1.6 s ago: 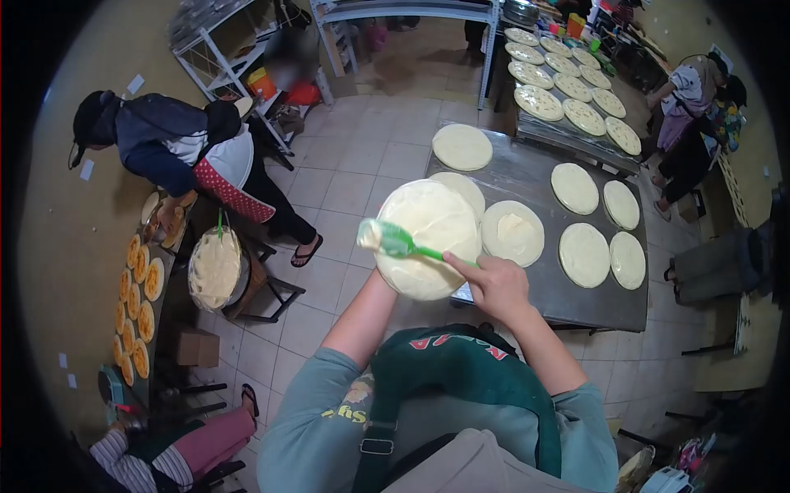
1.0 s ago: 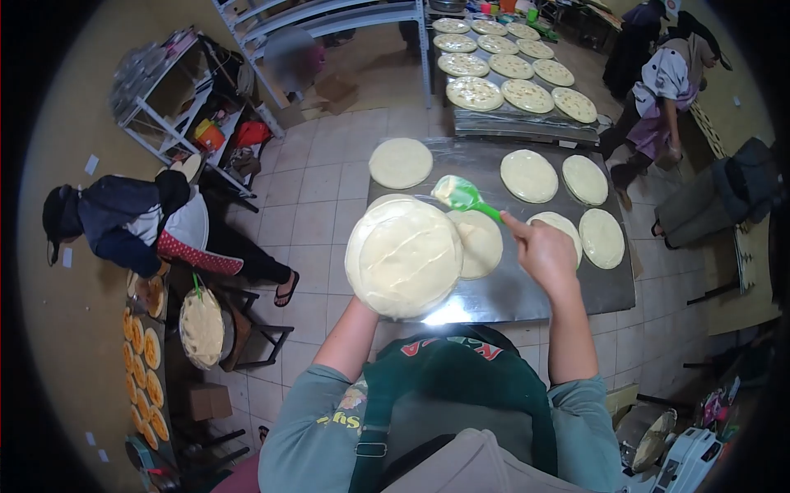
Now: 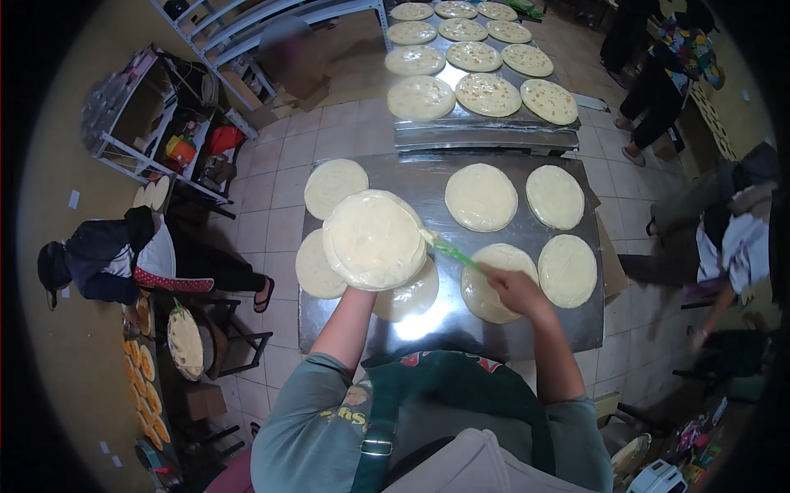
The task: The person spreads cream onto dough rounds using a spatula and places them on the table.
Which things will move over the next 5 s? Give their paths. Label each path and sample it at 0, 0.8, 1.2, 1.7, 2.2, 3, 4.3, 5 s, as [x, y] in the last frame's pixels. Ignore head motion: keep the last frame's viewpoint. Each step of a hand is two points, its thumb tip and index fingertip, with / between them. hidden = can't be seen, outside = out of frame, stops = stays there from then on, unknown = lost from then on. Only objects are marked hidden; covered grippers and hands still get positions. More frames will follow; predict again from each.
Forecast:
green spatula: [449, 250] [482, 258] [467, 251] [444, 238] [319, 316] [208, 339] [206, 343] [188, 357]
cream-topped dough round: [374, 240] [404, 198] stops
cream-topped dough round: [405, 286] [405, 286] [396, 282] [377, 298] [262, 397] hidden hidden [180, 374]
left hand: [352, 235]/[375, 222] [375, 213]/[380, 225] [367, 299]/[366, 301] [356, 301]/[358, 287] [243, 388]/[250, 371] unknown
right hand: [489, 281]/[478, 267] [512, 296]/[504, 279] [497, 287]/[488, 270] [470, 283]/[465, 262] [348, 355]/[344, 334] [222, 340]/[220, 335] [204, 333]/[207, 334] [192, 343]/[186, 348]

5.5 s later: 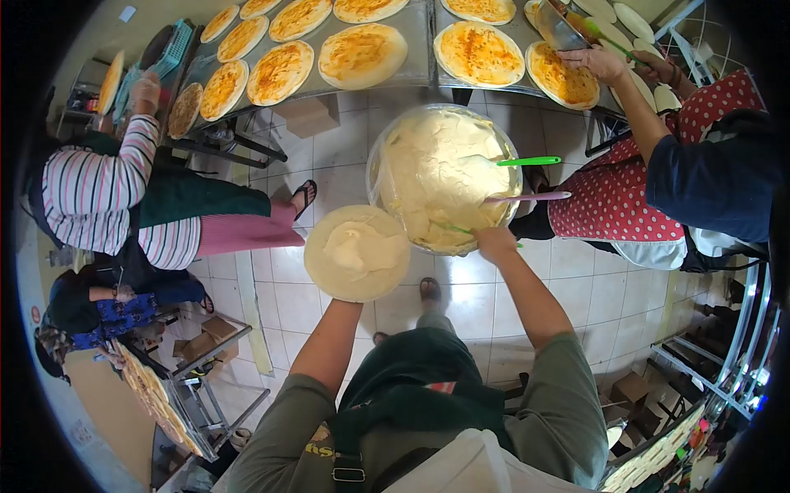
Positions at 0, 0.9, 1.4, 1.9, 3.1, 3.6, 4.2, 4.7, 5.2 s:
green spatula: [459, 229] [412, 252] [483, 238] [460, 237] [462, 354] [495, 450] [539, 486] [536, 469] [556, 478]
cream-topped dough round: hidden hidden [350, 241] [329, 276] hidden hidden [540, 471] [557, 458] [576, 451]
right hand: [483, 241]/[475, 233] [452, 282]/[443, 266] [510, 260]/[496, 243] [484, 243]/[471, 238] [473, 388]/[470, 367] [479, 471]/[484, 457] outside/[522, 489] [510, 478]/[525, 475] [529, 489]/[540, 487]

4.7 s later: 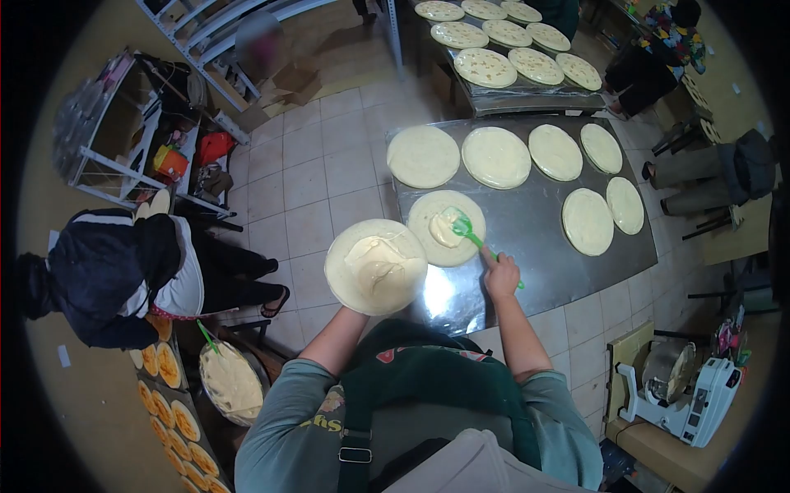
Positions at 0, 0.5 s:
green spatula: [472, 235] [458, 212]
cream-topped dough round: [375, 266] [399, 214]
left hand: [368, 260]/[389, 247] [396, 201]/[414, 197]
right hand: [492, 267]/[483, 248] [481, 252]/[478, 231]

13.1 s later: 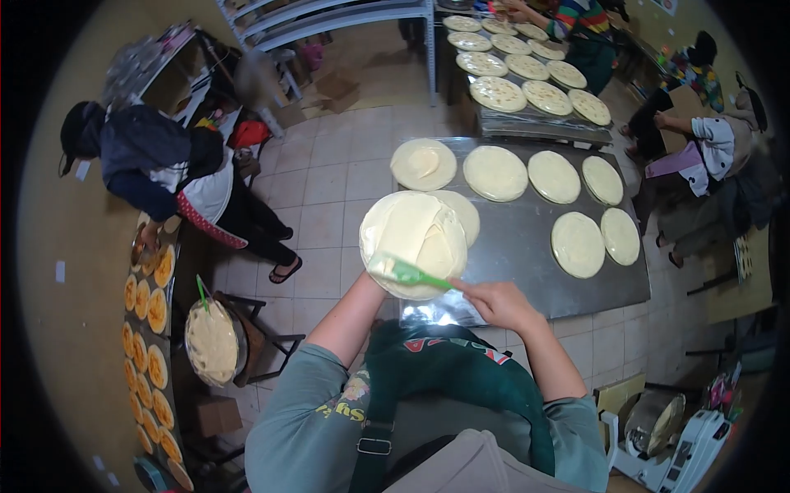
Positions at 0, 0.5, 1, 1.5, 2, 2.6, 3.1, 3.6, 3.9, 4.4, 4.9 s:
green spatula: [413, 275] [368, 244] [288, 381] [252, 350] [220, 378] [235, 350] [228, 339] [226, 348] [188, 397] [219, 434] [208, 437]
cream-topped dough round: hidden hidden [265, 349] [249, 383] [233, 438] hidden hidden hidden hidden hidden hidden
right hand: [477, 299]/[452, 281] [427, 265]/[406, 247] [338, 376]/[314, 367] [277, 359]/[273, 351] [231, 375]/[229, 380] [246, 348]/[242, 343] [236, 339]/[238, 341] [240, 346]/[244, 347] [202, 375]/[191, 378] [223, 403]/[215, 410] [215, 403]/[206, 413]

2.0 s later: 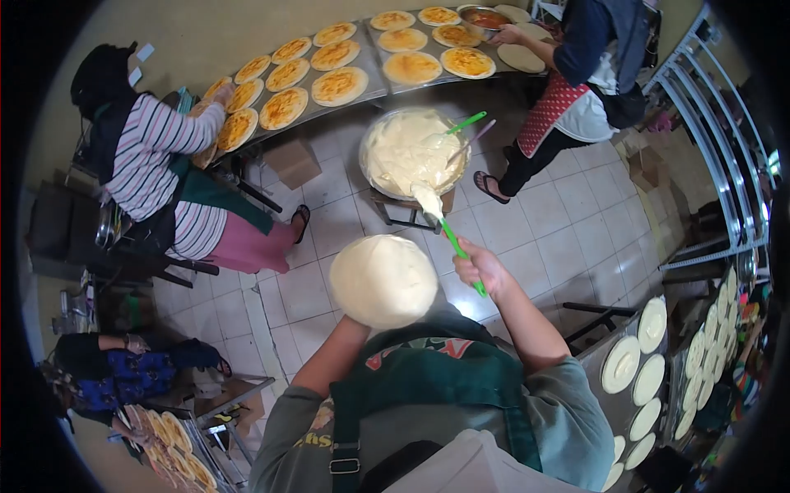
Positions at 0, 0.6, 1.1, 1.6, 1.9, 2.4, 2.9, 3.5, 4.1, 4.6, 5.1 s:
green spatula: [442, 222] [433, 193] [447, 182] [454, 198] [389, 181] [375, 258] [347, 234] [410, 167] [455, 218] [408, 308] [501, 351]
cream-topped dough round: [383, 281] hidden hidden hidden hidden hidden hidden hidden hidden [420, 268] [525, 310]
right hand: [460, 240]/[446, 236] [448, 210]/[446, 199] [456, 197]/[449, 195] [475, 222]/[467, 222] [444, 202]/[429, 183] [438, 258]/[416, 247] [418, 235]/[392, 225] [442, 196]/[435, 189] [474, 238]/[470, 224] [463, 334]/[452, 316] [523, 395]/[525, 378]

